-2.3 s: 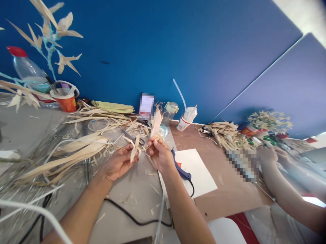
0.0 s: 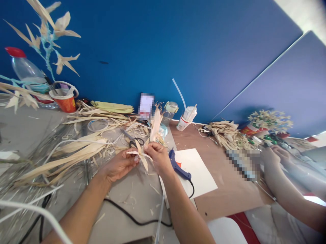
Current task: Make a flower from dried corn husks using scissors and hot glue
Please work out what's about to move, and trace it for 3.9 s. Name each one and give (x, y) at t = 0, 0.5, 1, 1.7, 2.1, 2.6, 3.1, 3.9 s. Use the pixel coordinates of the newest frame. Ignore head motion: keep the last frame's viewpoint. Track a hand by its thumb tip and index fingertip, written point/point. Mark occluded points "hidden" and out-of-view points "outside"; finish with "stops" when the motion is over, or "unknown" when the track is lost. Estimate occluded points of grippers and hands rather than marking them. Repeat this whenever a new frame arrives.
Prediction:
small corn husk flower: (141, 154) (140, 154) (141, 154) (137, 150) (127, 142) (126, 141) (129, 143) (125, 143)
left hand: (140, 159)/(140, 155) (140, 159)/(140, 154) (139, 158)/(138, 154) (135, 155)/(132, 151) (127, 149)/(124, 146) (126, 149)/(123, 144) (128, 150)/(125, 146) (128, 151)/(125, 150)
right hand: (144, 146)/(146, 152) (144, 147)/(145, 152) (144, 147)/(146, 152) (161, 139)/(162, 138) (152, 139)/(150, 145) (154, 141)/(154, 140) (175, 164)/(173, 156) (183, 167)/(181, 160)

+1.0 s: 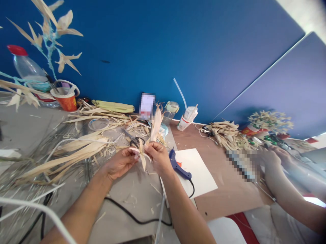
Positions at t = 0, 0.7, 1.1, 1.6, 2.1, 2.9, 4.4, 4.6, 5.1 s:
small corn husk flower: (142, 153) (138, 150) (128, 141) (127, 140) (130, 142) (127, 142) (126, 139) stops
blue hot glue gun: (175, 164) (175, 164) (175, 164) (175, 164) (170, 162) (179, 159) (145, 158) stops
left hand: (140, 157)/(139, 154) (136, 154)/(133, 150) (129, 148)/(125, 145) (128, 148)/(124, 144) (129, 149)/(127, 146) (129, 151)/(127, 149) (130, 145)/(127, 145) stops
right hand: (145, 146)/(147, 151) (162, 139)/(163, 138) (153, 139)/(151, 144) (155, 140)/(155, 139) (176, 164)/(174, 155) (183, 167)/(181, 160) (138, 167)/(142, 167) stops

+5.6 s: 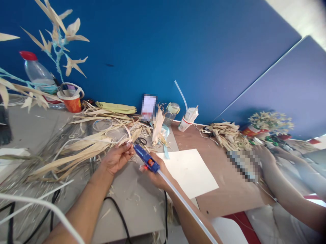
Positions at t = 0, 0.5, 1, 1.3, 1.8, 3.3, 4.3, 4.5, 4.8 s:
small corn husk flower: (129, 139) (129, 139) (129, 139) (129, 138) (130, 138) (133, 139) (140, 144) (141, 144) (137, 140)
blue hot glue gun: (146, 158) (146, 158) (146, 158) (147, 157) (147, 157) (171, 166) (176, 159) stops
left hand: (133, 145)/(129, 145) (133, 145)/(129, 145) (133, 145)/(130, 145) (133, 145)/(130, 146) (132, 145)/(130, 145) (135, 146)/(132, 144) (139, 147)/(134, 145) (141, 147)/(136, 146) (137, 146)/(133, 144)
right hand: (142, 166)/(149, 166) (141, 167)/(149, 167) (141, 166)/(148, 166) (142, 166)/(148, 166) (142, 166)/(148, 166) (177, 173)/(177, 167) (140, 151)/(136, 152) (141, 153)/(135, 148) (145, 147)/(142, 144)

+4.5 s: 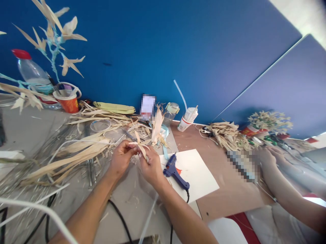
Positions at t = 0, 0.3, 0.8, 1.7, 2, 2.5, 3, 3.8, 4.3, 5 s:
small corn husk flower: (140, 146) (136, 142) (143, 151) (144, 153) (143, 151) (143, 153) (143, 154) (138, 148) (142, 151) (143, 150)
left hand: (140, 149)/(134, 147) (136, 148)/(131, 146) (141, 153)/(136, 152) (142, 156)/(141, 149) (141, 154)/(141, 153) (141, 155)/(140, 153) (141, 156)/(141, 154) (138, 153)/(135, 149) (142, 155)/(139, 151) (142, 153)/(139, 152)
right hand: (140, 155)/(134, 150) (144, 148)/(141, 145) (148, 148)/(147, 153) (148, 149)/(149, 157) (149, 148)/(149, 157) (146, 150)/(148, 157) (146, 151)/(146, 155) (146, 149)/(145, 148) (140, 153)/(141, 156) (140, 153)/(141, 156)

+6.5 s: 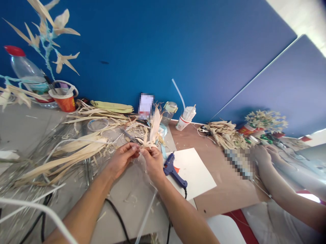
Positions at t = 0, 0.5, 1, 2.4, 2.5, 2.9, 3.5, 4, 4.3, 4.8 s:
small corn husk flower: (145, 145) (144, 146) (142, 145) (102, 132) (99, 131) (103, 130) (113, 134) stops
broad pale corn husk bundle: (155, 123) (155, 123) (155, 123) (155, 123) (155, 123) (155, 123) (155, 123) (154, 123) (157, 110) (110, 91)
left hand: (138, 147)/(139, 147) (139, 149)/(140, 147) (140, 150)/(141, 147) (108, 134)/(108, 133) (106, 135)/(106, 133) (111, 138)/(113, 135) (115, 139)/(118, 137) (117, 139)/(119, 138) stops
right hand: (142, 148)/(142, 152) (142, 149)/(142, 155) (141, 149)/(140, 156) (149, 144)/(143, 146) (148, 144)/(143, 144) (158, 138)/(154, 134) (162, 139)/(164, 141) (153, 133)/(161, 130) (162, 129)/(164, 120) (134, 103)/(136, 95)

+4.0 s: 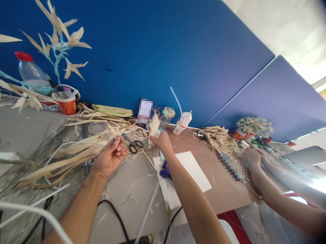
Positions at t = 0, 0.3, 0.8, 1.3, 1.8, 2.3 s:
broad pale corn husk bundle: (154, 127) (157, 115) (115, 97) (102, 114) stops
right hand: (152, 137)/(159, 134) (161, 133)/(162, 124) (135, 108)/(137, 100) unknown

